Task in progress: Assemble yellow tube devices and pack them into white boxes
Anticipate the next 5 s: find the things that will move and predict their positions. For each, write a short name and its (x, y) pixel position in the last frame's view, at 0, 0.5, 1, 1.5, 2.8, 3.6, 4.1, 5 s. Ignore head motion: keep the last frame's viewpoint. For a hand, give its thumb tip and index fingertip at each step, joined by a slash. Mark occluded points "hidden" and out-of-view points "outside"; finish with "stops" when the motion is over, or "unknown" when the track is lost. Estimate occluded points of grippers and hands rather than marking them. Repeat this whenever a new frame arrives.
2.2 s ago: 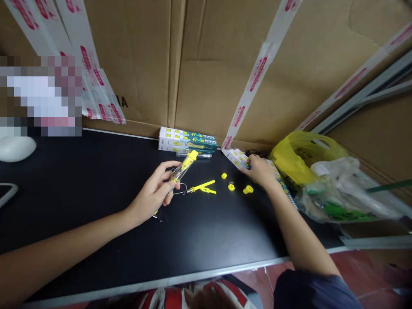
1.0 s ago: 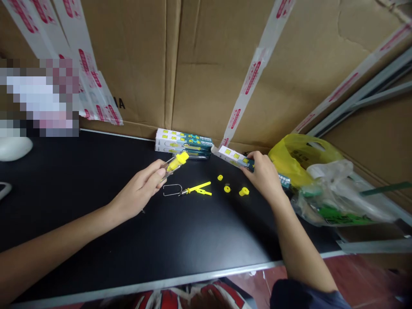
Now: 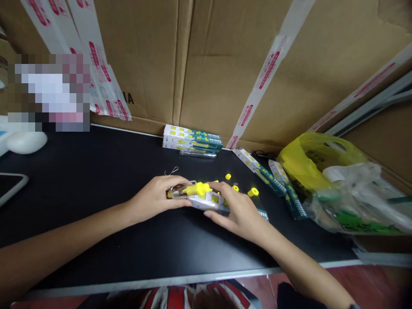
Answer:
assembled clear and yellow tube device: (187, 191) (193, 200) (188, 200) (185, 207) (196, 185) (195, 207) (196, 206) hidden
white and teal box: (224, 205) (234, 216) (244, 206) (244, 210) (254, 205) (237, 219) (236, 217) (233, 222)
left hand: (192, 202)/(192, 190) (196, 212)/(196, 199) (192, 208)/(198, 195) (192, 214)/(193, 203) (185, 177)/(180, 180) (197, 211)/(193, 207) (197, 207)/(193, 207) (195, 212)/(197, 216)
right hand: (208, 211)/(207, 187) (202, 211)/(207, 203) (211, 206)/(210, 196) (206, 211)/(202, 198) (222, 196)/(216, 186) (203, 217)/(203, 202) (202, 217)/(201, 199) (203, 226)/(195, 194)

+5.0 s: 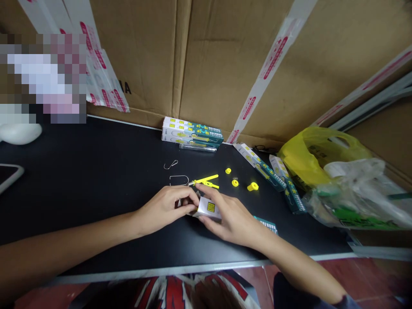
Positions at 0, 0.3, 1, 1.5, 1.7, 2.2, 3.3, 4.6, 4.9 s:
white and teal box: (233, 216) (234, 210) (233, 214) (231, 216) (225, 210) (206, 185) (206, 182) stops
left hand: (195, 206)/(196, 210) (195, 200)/(197, 196) (196, 198)/(192, 203) (194, 202)/(195, 209) (192, 193)/(191, 199) (182, 172)/(182, 176) (178, 167)/(177, 157) (174, 168)/(173, 169) (179, 168)/(176, 169)
right hand: (202, 219)/(195, 187) (207, 211)/(202, 180) (203, 216)/(196, 186) (196, 218)/(190, 189) (199, 216)/(199, 180) (209, 197)/(209, 183) stops

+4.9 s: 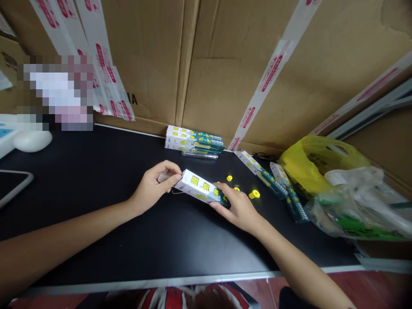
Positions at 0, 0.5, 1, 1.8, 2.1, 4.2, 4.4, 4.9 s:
white and teal box: (207, 189) (206, 191) (206, 191) (205, 193) (205, 194) (198, 129) stops
left hand: (182, 176)/(179, 177) (182, 175)/(174, 177) (178, 172)/(170, 178) (180, 175)/(173, 188) (182, 180)/(174, 188) unknown
right hand: (212, 203)/(210, 188) (211, 205)/(209, 190) (211, 204)/(210, 187) (210, 205)/(208, 189) (209, 204)/(208, 190) (222, 137)/(222, 132) (221, 142)/(220, 133) (210, 191)/(208, 185)

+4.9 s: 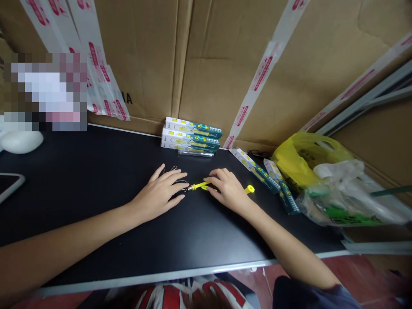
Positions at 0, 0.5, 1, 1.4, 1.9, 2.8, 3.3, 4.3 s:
long flat yellow stick: (200, 185) (192, 197) (197, 197) (195, 194) (196, 196) (195, 197) (194, 194) (193, 211)
small yellow ring cap: (233, 185) (233, 185) (233, 185) (233, 185) (227, 184) (216, 188) (207, 192) (188, 209)
left hand: (182, 194)/(189, 187) (186, 197)/(191, 194) (186, 197)/(189, 197) (185, 196)/(188, 194) (185, 197)/(189, 196) (185, 198)/(189, 196) (186, 196)/(189, 194) (192, 215)/(189, 202)
right hand: (208, 187)/(205, 181) (197, 198)/(197, 195) (203, 201)/(204, 194) (232, 189)/(233, 184) (228, 186)/(228, 181) (213, 188)/(217, 190) (207, 195)/(213, 192) (190, 218)/(189, 207)

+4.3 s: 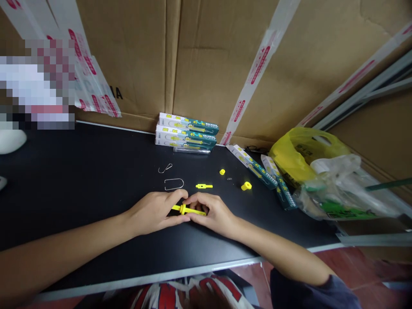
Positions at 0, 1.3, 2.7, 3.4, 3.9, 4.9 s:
long flat yellow stick: (189, 210) (183, 197) (183, 197) (179, 196) (180, 202) (183, 200)
small metal wire hook clip: (165, 168) (165, 168) (164, 165) (194, 194) (193, 201) (190, 200)
left hand: (188, 214)/(185, 201) (170, 198)/(183, 196) (180, 199)/(184, 200) (183, 193)/(184, 199) (185, 200)/(184, 210) (185, 200)/(185, 208)
right hand: (186, 217)/(184, 206) (188, 170)/(184, 167) (170, 163)/(170, 164) (199, 195)/(199, 198) (196, 202)/(198, 203) (192, 201)/(197, 201)

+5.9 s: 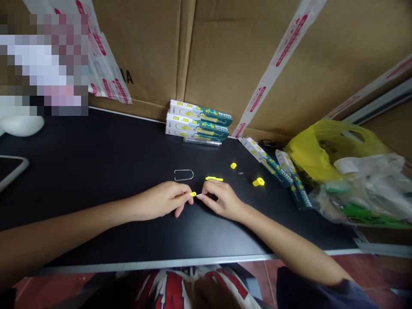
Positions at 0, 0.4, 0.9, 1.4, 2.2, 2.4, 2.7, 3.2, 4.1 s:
left hand: (192, 195)/(191, 207) (192, 195)/(189, 208) (192, 195)/(183, 210) (191, 194)/(185, 205) (191, 199)/(182, 209) (190, 199)/(183, 209) (189, 200)/(185, 210) (189, 199)/(184, 212) (190, 198)/(186, 209)

